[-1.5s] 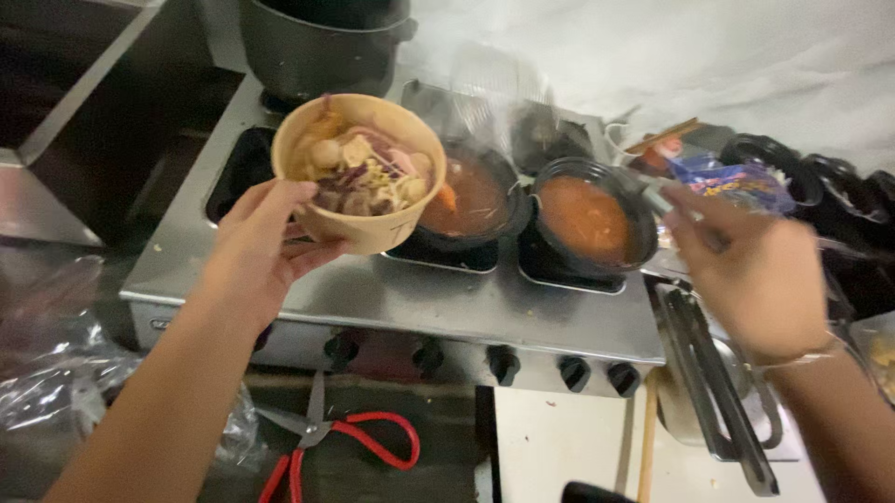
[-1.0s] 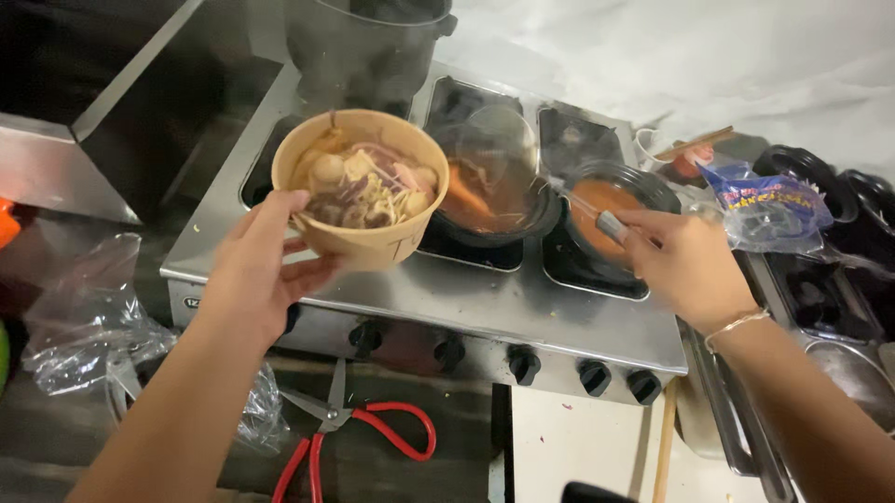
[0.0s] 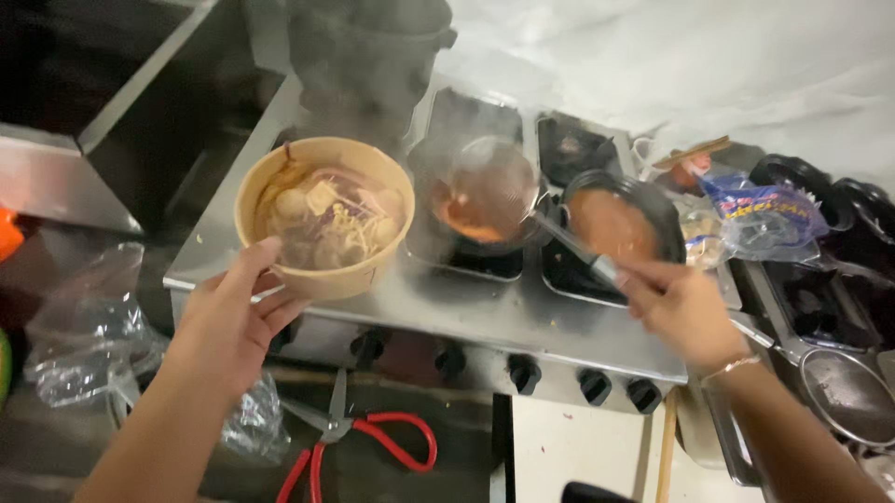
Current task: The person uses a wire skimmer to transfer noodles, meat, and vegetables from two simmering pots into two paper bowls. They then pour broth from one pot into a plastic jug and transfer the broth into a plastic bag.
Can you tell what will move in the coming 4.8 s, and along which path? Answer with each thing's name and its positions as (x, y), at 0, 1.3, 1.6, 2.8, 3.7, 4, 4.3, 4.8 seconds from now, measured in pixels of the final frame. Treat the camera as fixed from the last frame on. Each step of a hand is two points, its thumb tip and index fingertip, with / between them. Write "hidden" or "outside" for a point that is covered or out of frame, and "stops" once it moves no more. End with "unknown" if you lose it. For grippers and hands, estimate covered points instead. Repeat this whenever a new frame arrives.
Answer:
brown paper bowl of food: (324, 215) (352, 224) (386, 213) (453, 147) (427, 167) (387, 194) (362, 204) (360, 203)
wire skimmer with steel handle: (543, 221) (525, 224) (522, 232) (586, 136) (607, 123) (555, 181) (555, 200) (541, 221)
left hand: (265, 246)/(283, 256) (291, 245)/(307, 250) (332, 228)/(337, 248) (410, 138)/(413, 170) (370, 178)/(379, 187) (333, 216)/(343, 216) (307, 228)/(317, 228) (307, 223)/(317, 226)
right hand: (620, 279)/(618, 264) (612, 261)/(602, 260) (607, 271)/(593, 281) (711, 207)/(693, 217) (719, 236)/(726, 198) (645, 226)/(626, 202) (660, 212)/(654, 205) (638, 251)/(621, 263)

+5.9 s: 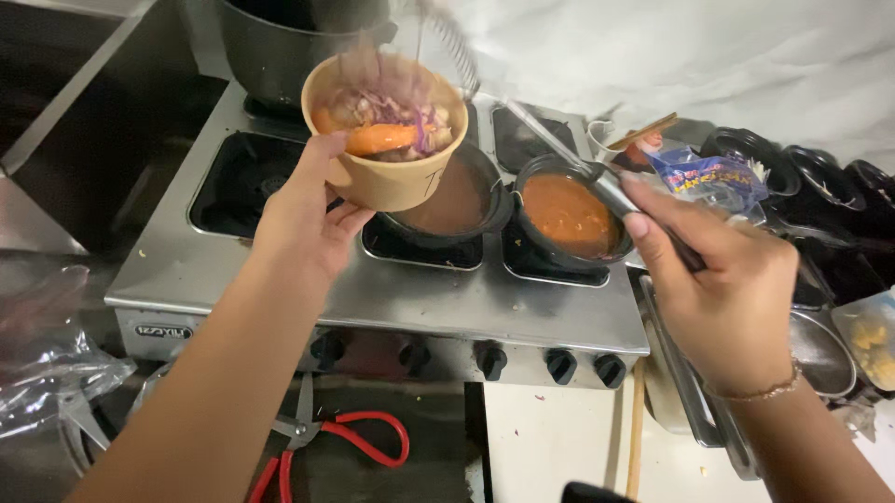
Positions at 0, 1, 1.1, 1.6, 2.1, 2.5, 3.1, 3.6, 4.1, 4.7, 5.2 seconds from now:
brown paper bowl of food: (385, 129) (306, 194) (299, 195) (294, 193) (354, 144) (389, 132) (308, 187) (290, 193) (348, 148) (483, 194) outside
wire skimmer with steel handle: (517, 112) (511, 160) (518, 168) (494, 217) (548, 84) (538, 97) (523, 171) (488, 215) (537, 79) (643, 229) outside
left hand: (334, 140)/(343, 157) (253, 230)/(264, 225) (246, 232)/(260, 228) (241, 226)/(257, 223) (304, 159)/(312, 177) (341, 145)/(347, 162) (255, 226)/(266, 218) (238, 230)/(249, 225) (304, 165)/(311, 176) (428, 213)/(435, 208) outside
right hand: (632, 215)/(641, 178) (609, 164)/(599, 149) (610, 161)/(606, 150) (589, 238)/(576, 251) (685, 161)/(669, 166) (658, 213)/(659, 180) (593, 202)/(592, 189) (575, 235)/(563, 246) (664, 172)/(654, 163) (783, 385)/(773, 362) outside

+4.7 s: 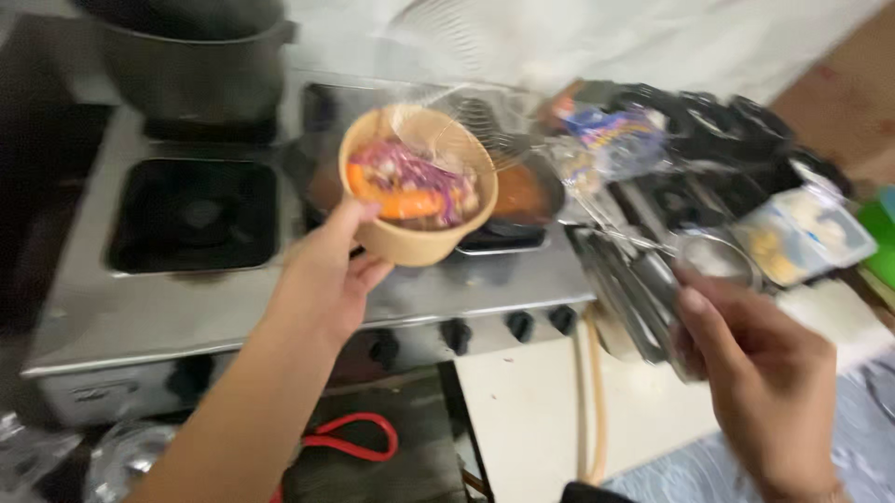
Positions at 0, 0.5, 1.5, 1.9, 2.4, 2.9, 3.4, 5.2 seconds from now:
brown paper bowl of food: (418, 182) (763, 425) (755, 359) (755, 359) hidden hidden hidden hidden
wire skimmer with steel handle: (566, 189) outside (872, 325) (657, 292) (660, 272) (655, 257) stops
left hand: (368, 210)/(374, 203) (692, 426)/(680, 424) (706, 409)/(709, 410) (475, 404)/(495, 395) (417, 425)/(440, 408) outside (78, 474)/(82, 491) outside
right hand: (701, 299)/(691, 283) outside (810, 425)/(782, 414) (658, 321)/(660, 311) (680, 330)/(687, 312) (670, 308)/(666, 293) (556, 486)/(545, 464) (294, 413)/(286, 424)

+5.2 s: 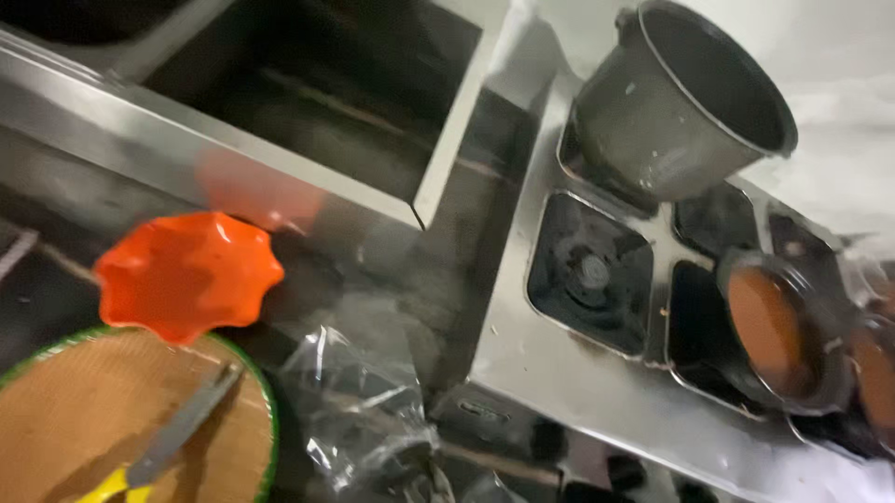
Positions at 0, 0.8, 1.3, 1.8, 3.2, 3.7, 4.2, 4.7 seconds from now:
black two-handled cooking pot: (780, 331) (780, 331) (780, 331) (780, 331) (766, 341) outside outside outside
metal pot gripper pliers: hidden hidden (705, 481) (804, 432) (775, 449) outside outside outside
translucent yellowish plastic jug: hidden hidden hidden outside (703, 353) (717, 346) (727, 295) (759, 291)
left hand: (218, 236)/(206, 234) (197, 222)/(188, 229) (123, 296)/(126, 304) outside (662, 396)/(646, 433) (714, 379)/(673, 390) (790, 314)/(723, 319) (850, 307)/(772, 307)

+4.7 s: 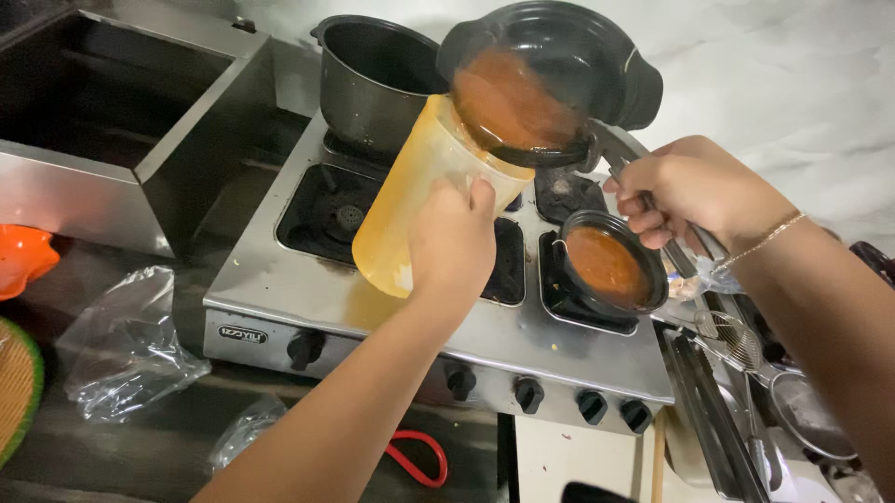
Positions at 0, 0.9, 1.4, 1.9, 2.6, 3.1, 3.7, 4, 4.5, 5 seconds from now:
black two-handled cooking pot: (545, 84) (555, 77) (565, 65) (569, 62) (569, 60) (586, 50) (575, 79) (509, 177) (487, 225) (491, 223)
metal pot gripper pliers: (650, 189) (652, 177) (660, 164) (647, 154) (643, 153) (650, 145) (644, 198) (571, 275) (543, 305) (606, 402)
translucent yellowish plastic jug: (434, 189) (457, 188) (467, 175) (471, 175) (473, 169) (477, 159) (437, 203) (346, 242) (344, 273) (420, 302)
left hand: (480, 180)/(463, 204) (480, 175)/(468, 203) (483, 167)/(472, 199) (488, 163)/(477, 195) (488, 159)/(478, 196) (490, 155)/(480, 191) (410, 207)/(422, 235) (308, 275)/(325, 313) (296, 317)/(317, 351) (371, 351)/(389, 382)
right hand: (623, 187)/(619, 198) (623, 186)/(635, 201) (635, 175)/(644, 195) (640, 183)/(646, 184) (640, 196)/(663, 168) (658, 198)/(680, 158) (638, 214)/(622, 219) (557, 271)/(551, 275) (529, 298)/(529, 308) (593, 408)/(580, 411)

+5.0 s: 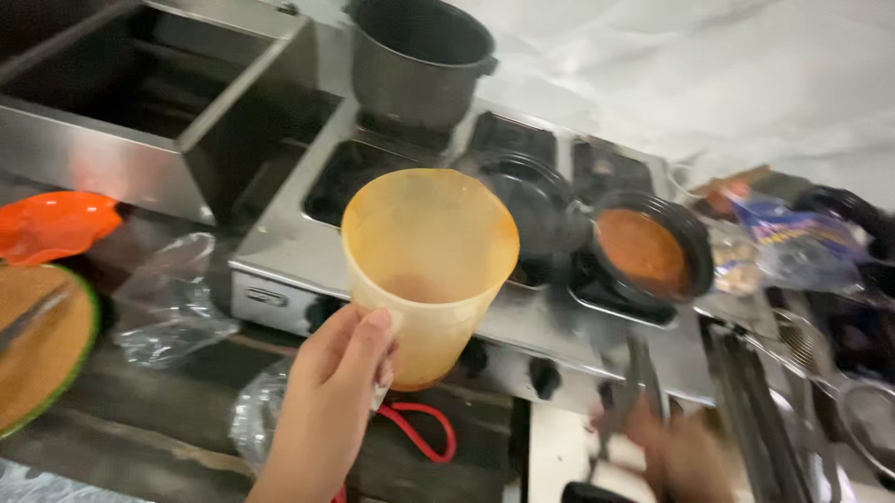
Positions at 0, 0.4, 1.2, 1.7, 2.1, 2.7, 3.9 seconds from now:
metal pot gripper pliers: (636, 398) (595, 479) (586, 482) (602, 471) outside stops
translucent yellowish plastic jug: (427, 272) (483, 338) (493, 355) (490, 387) (502, 433) (471, 447) (344, 432)
left hand: (374, 317)/(391, 349) (435, 390)/(450, 417) (462, 408)/(475, 434) (475, 458)/(481, 487) outside outside (281, 362)/(298, 374)
right hand: (622, 403)/(609, 406) outside/(615, 475) outside/(593, 484) (588, 501)/(587, 479) outside/(487, 497) outside (394, 459)/(409, 458)

